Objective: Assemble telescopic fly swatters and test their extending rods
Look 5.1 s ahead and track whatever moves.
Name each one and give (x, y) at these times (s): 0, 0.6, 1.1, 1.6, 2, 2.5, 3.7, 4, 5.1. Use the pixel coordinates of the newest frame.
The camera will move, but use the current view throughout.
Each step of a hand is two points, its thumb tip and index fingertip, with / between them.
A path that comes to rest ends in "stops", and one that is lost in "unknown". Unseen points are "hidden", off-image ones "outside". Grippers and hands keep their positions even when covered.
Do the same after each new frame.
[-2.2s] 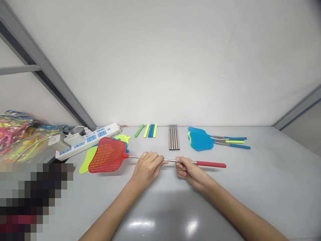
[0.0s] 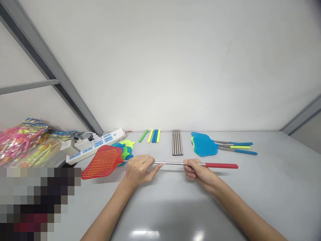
red telescopic fly swatter: (163, 163) (161, 160) (160, 158) (160, 158) (158, 158) (159, 158) stops
left hand: (158, 164)/(151, 166) (154, 161)/(146, 164) (153, 160)/(145, 163) (151, 159)/(143, 163) (151, 160)/(143, 163) (151, 160)/(143, 163) (153, 158)/(149, 159) (153, 158)/(151, 158) (154, 159)/(151, 158)
right hand: (185, 159)/(192, 170) (187, 157)/(195, 165) (189, 157)/(197, 164) (190, 156)/(198, 164) (190, 156)/(199, 164) (193, 155)/(202, 163) (193, 154)/(200, 163) stops

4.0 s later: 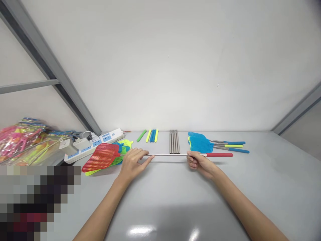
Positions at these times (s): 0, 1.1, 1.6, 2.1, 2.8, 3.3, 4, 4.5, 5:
red telescopic fly swatter: (159, 155) (159, 155) (159, 154) (161, 156) (133, 156) (134, 158) (128, 160) (126, 163) (125, 161)
left hand: (151, 156)/(149, 156) (152, 157)/(149, 156) (154, 157)/(153, 154) (156, 158)/(157, 155) (158, 161)/(162, 155) (162, 162)/(167, 157) (166, 165)/(168, 162) (166, 165)/(164, 163) (162, 163)/(160, 161)
right hand: (189, 152)/(196, 160) (189, 151)/(195, 159) (189, 152)/(195, 161) (187, 153)/(191, 162) (184, 154)/(187, 164) (182, 156)/(184, 167) (178, 162)/(186, 172) (177, 162)/(187, 172) (180, 161)/(188, 170)

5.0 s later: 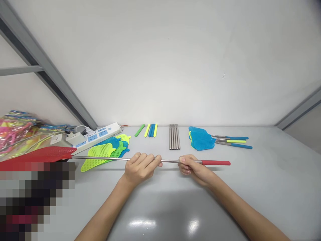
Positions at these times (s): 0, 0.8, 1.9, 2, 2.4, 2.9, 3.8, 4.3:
red telescopic fly swatter: (120, 159) (117, 157) (114, 157) (113, 157) (113, 152) (116, 158) (132, 155) (126, 160)
left hand: (160, 161)/(159, 159) (154, 157)/(153, 157) (151, 157)/(149, 156) (150, 157)/(148, 156) (151, 156)/(149, 155) (160, 158)/(157, 155) (166, 160)/(164, 156) (167, 160)/(158, 163)
right hand: (181, 159)/(189, 169) (184, 157)/(193, 165) (186, 156)/(195, 165) (187, 156)/(196, 164) (187, 155)/(194, 163) (188, 153)/(189, 166) (189, 156)/(195, 168) (184, 153)/(195, 165)

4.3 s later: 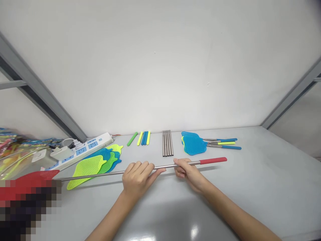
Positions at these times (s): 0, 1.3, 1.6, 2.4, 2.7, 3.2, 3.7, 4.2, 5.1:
red telescopic fly swatter: (116, 173) (103, 170) (103, 169) (105, 169) (107, 167) (112, 167) (106, 159) (105, 160) (115, 157)
left hand: (160, 169)/(151, 173) (146, 164)/(134, 171) (145, 165)/(134, 171) (145, 165)/(141, 164) (145, 163)/(145, 160) (144, 163)/(151, 158) (131, 161)/(144, 154) (146, 162)/(148, 156) (173, 164)/(168, 163)
right hand: (176, 160)/(187, 172) (184, 154)/(197, 161) (183, 155)/(195, 162) (183, 156)/(193, 163) (184, 154)/(193, 163) (190, 152)/(198, 161) (189, 151)/(195, 163) (183, 155)/(189, 168) (179, 158)/(186, 172)

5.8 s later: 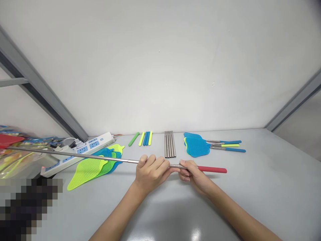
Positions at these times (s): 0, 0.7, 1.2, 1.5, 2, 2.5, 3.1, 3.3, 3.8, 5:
left hand: (174, 166)/(163, 168) (170, 165)/(161, 163) (165, 163)/(156, 162) (164, 161)/(155, 159) (161, 159)/(152, 159) (159, 157)/(149, 158) (155, 155)/(146, 157) (154, 156)/(146, 157) (155, 157)/(147, 159) (161, 165)/(150, 163)
right hand: (181, 160)/(190, 174) (184, 157)/(193, 169) (186, 155)/(197, 166) (187, 155)/(199, 164) (189, 154)/(200, 162) (193, 150)/(204, 159) (197, 148)/(207, 155) (197, 147)/(208, 155) (198, 147)/(207, 155) (185, 158)/(196, 167)

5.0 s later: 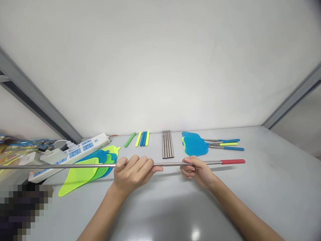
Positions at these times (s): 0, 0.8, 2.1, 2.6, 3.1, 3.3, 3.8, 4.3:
red telescopic fly swatter: (111, 165) (107, 161) (112, 162) (109, 161) (111, 161) (100, 155) (116, 161) (114, 160)
left hand: (160, 166)/(148, 165) (156, 163)/(148, 162) (162, 160)/(157, 159) (159, 161)/(150, 163) (158, 161)/(154, 160) (146, 154)/(145, 152) (158, 161)/(158, 157) (151, 157)/(156, 151)
right hand: (185, 159)/(196, 168) (193, 152)/(199, 169) (192, 153)/(199, 169) (192, 154)/(199, 170) (195, 152)/(202, 167) (207, 146)/(212, 158) (196, 148)/(195, 158) (193, 150)/(189, 150)

